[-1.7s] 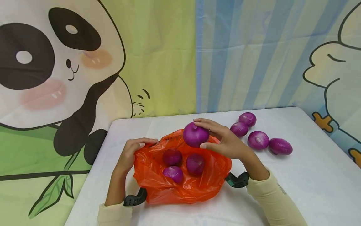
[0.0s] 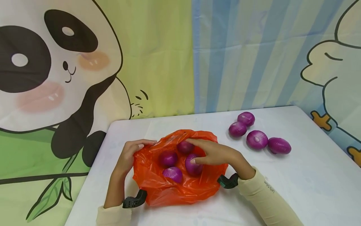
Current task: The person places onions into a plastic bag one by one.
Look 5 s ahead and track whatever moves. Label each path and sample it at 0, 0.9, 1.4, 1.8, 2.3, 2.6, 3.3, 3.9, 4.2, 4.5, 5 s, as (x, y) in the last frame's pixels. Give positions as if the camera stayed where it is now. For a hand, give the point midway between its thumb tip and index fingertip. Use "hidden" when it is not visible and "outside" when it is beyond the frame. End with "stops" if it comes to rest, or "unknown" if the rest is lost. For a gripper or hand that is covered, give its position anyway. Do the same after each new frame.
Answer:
round purple onion: (257, 139) (257, 139) (257, 139) (257, 139) (257, 139) (257, 139) (256, 140) (254, 135) (245, 128) (239, 123) (217, 129)
right hand: (187, 152) (198, 142) (212, 131) (234, 125) (254, 123) (255, 127) (250, 134) (248, 131) (242, 125) (238, 119) (217, 127)

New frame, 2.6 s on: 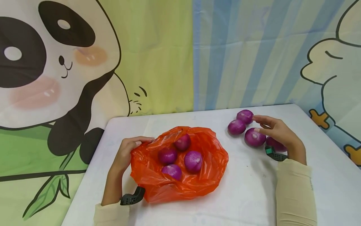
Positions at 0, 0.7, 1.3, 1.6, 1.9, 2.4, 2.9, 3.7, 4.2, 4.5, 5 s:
round purple onion: (255, 137) (256, 138) (254, 133) (246, 127) (241, 121) (220, 127) (201, 141) (189, 150) (191, 147) (187, 144) (177, 157)
right hand: (254, 125) (249, 132) (248, 129) (242, 123) (238, 117) (217, 125) (198, 140) (183, 150) (184, 146) (186, 144) (196, 135)

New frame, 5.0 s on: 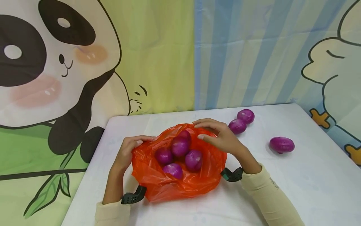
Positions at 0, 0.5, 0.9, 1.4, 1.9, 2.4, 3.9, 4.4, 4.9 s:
elongated purple onion: (281, 145) (281, 145) (281, 145) (281, 145) (281, 145) (286, 148) (264, 132) (246, 131) (217, 138)
right hand: (196, 134) (203, 132) (223, 129) (260, 133) (286, 132) (281, 139) (264, 133) (246, 131) (217, 139)

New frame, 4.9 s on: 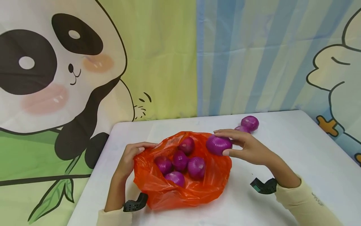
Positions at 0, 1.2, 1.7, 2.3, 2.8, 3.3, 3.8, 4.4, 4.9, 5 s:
elongated purple onion: (219, 145) (190, 150) (193, 149) (196, 153) stops
oval purple onion: (242, 129) (242, 129) (242, 129) (242, 129) (242, 129) (242, 129) (239, 133) (238, 132) (231, 125) (229, 125)
right hand: (220, 145) (188, 152) (195, 147) (227, 128) (241, 126) (244, 126) (238, 131) (235, 133) (230, 126) (228, 126)

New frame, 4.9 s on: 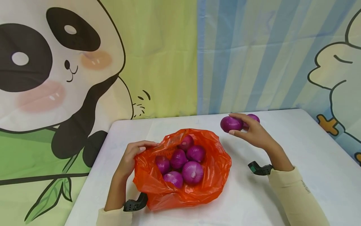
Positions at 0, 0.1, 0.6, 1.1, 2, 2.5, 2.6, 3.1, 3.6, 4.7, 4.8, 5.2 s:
oval purple onion: (231, 124) (230, 124) (219, 130) (203, 136) (183, 155) (177, 166) stops
right hand: (230, 125) (228, 125) (218, 131) (202, 137) (180, 155) (179, 158) (180, 157) (190, 140) (207, 131) (247, 111) (250, 111) (253, 115)

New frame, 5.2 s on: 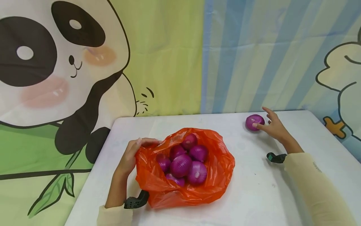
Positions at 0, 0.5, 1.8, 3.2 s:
purple onion with pale end: (255, 122) (254, 123) (221, 119) (182, 151)
right hand: (258, 116) (253, 120) (221, 121) (188, 150)

